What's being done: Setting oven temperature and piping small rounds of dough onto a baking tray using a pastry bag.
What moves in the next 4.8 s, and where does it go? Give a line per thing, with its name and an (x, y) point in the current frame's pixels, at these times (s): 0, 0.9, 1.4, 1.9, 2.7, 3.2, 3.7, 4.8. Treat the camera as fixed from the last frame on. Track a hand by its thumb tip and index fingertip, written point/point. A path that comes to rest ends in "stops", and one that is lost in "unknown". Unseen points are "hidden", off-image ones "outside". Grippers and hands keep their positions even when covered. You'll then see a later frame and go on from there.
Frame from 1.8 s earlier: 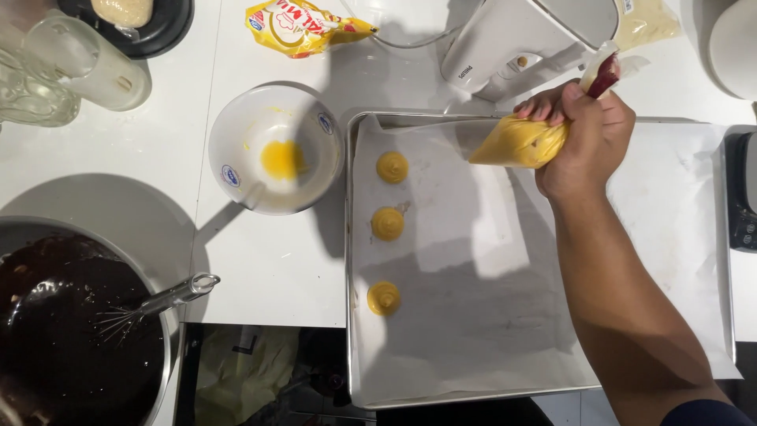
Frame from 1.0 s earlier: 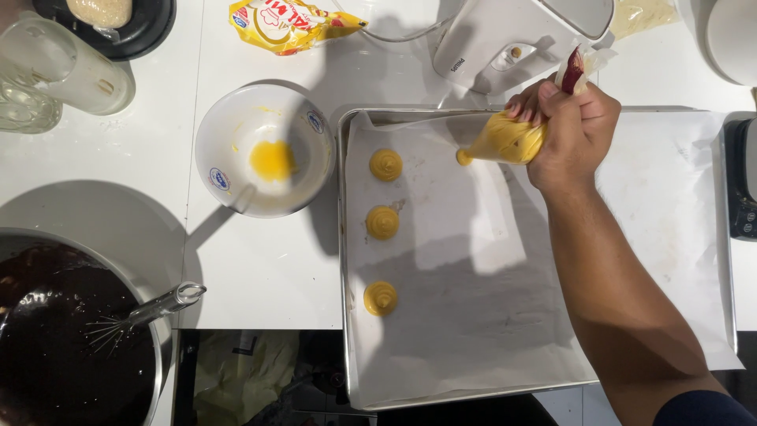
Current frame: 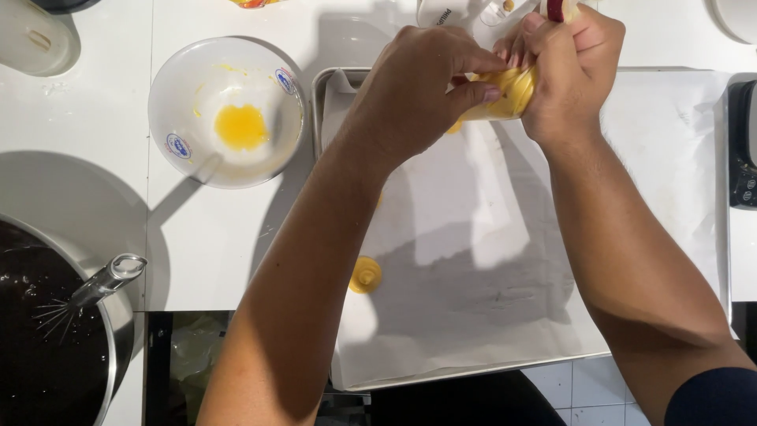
piping bag of yellow dough: (511, 92) (510, 95) (511, 98) (542, 109) (538, 181) (512, 184) stops
left hand: (495, 90)/(500, 85) (502, 92)/(515, 81) (503, 101)/(513, 90) (496, 80)/(498, 59) (508, 153)/(502, 136) (519, 170)/(515, 175) (519, 170)/(521, 173) (525, 171)/(520, 176)
right hand: (534, 28)/(541, 69) (529, 36)/(542, 68) (531, 47)/(538, 75) (608, 90)/(597, 122) (573, 140)/(578, 176) (543, 133)/(555, 166) (539, 133)/(562, 168) (540, 133)/(572, 161)

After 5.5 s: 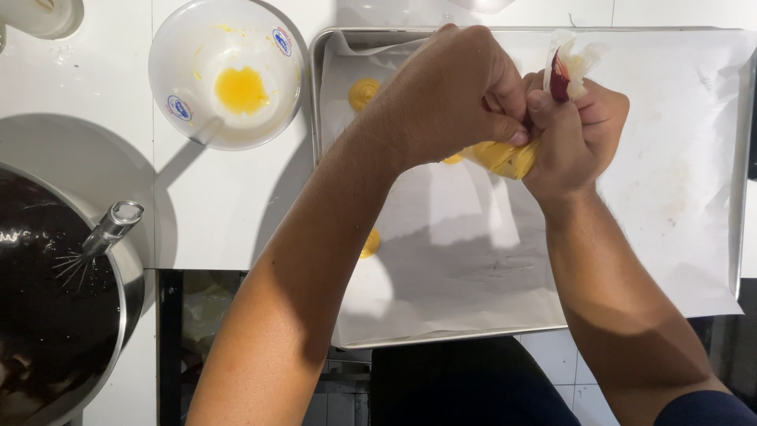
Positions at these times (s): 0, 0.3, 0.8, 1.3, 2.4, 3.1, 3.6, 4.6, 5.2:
piping bag of yellow dough: (511, 155) (538, 141) (550, 147) (587, 193) (529, 249) (525, 250) (526, 249) (523, 253) (551, 238)
left hand: (523, 135)/(510, 142) (519, 135)/(514, 122) (396, 201)/(379, 173) (463, 306)/(465, 300) (499, 257)/(541, 226) (500, 259)/(538, 225) (507, 258)/(542, 221) (505, 263)/(539, 230) (548, 270)/(550, 244)
right hand: (537, 100)/(576, 131) (580, 101)/(589, 138) (596, 140)/(615, 144) (671, 162)/(659, 197) (579, 247)/(567, 263) (567, 250)/(564, 261) (592, 253)/(570, 263) (560, 251)/(572, 269) (623, 223)/(616, 254)

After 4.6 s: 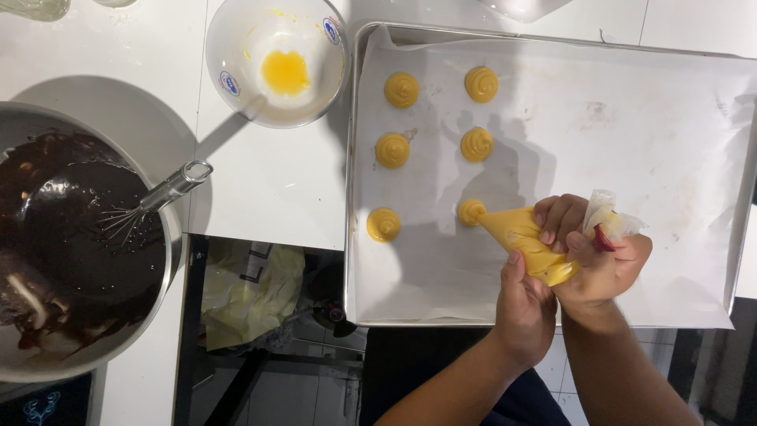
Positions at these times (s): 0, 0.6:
piping bag of yellow dough: (532, 241) (559, 231)
left hand: (515, 249)/(549, 222) (554, 259)/(556, 237)
right hand: (568, 241)/(576, 260) (628, 221)/(619, 250)

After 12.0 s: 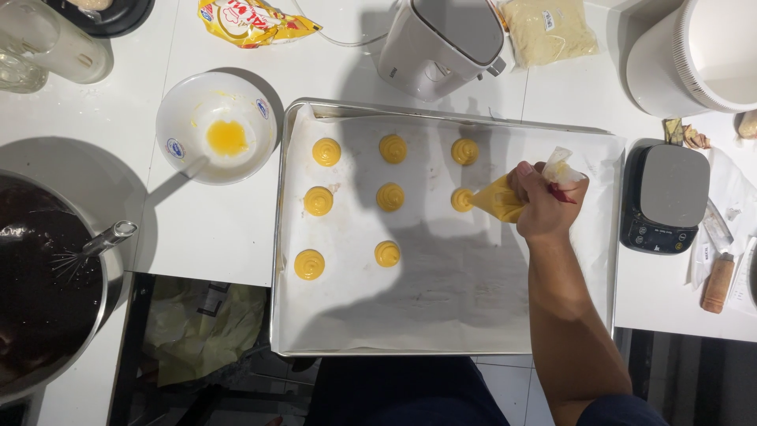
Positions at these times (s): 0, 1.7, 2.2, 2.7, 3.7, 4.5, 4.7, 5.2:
piping bag of yellow dough: (506, 199) (507, 197) (529, 203) (524, 214) (526, 395) (577, 420) outside outside
right hand: (526, 165)/(528, 198) (528, 160)/(539, 198) (595, 177)/(586, 207) (562, 215)/(557, 234) outside/(599, 379) (503, 415)/(518, 359) outside/(537, 376) outside

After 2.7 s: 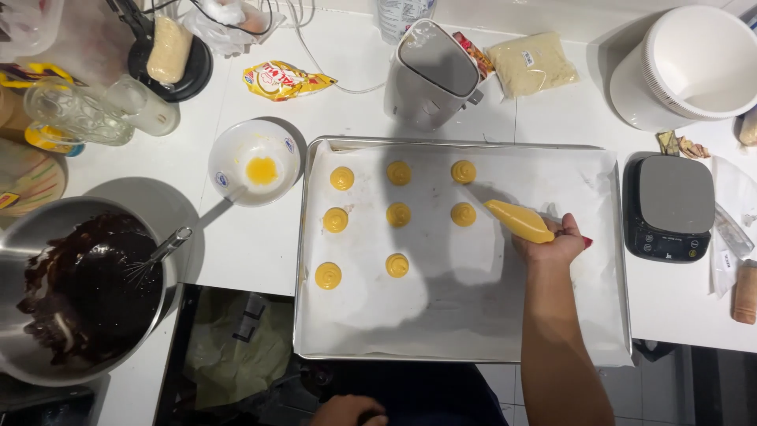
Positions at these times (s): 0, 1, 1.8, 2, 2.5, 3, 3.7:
piping bag of yellow dough: (523, 221) (504, 355) (563, 389) (568, 411) (586, 419) outside (540, 277)
left hand: (386, 419)/(385, 412) (530, 352)/(506, 316) outside/(584, 375) outside/(595, 394) outside/(616, 382) outside (358, 409)/(358, 379)
right hand: (559, 221)/(555, 238) outside/(578, 348) (500, 396)/(511, 341) (512, 425)/(528, 355) outside/(690, 391) outside (615, 270)/(577, 291)

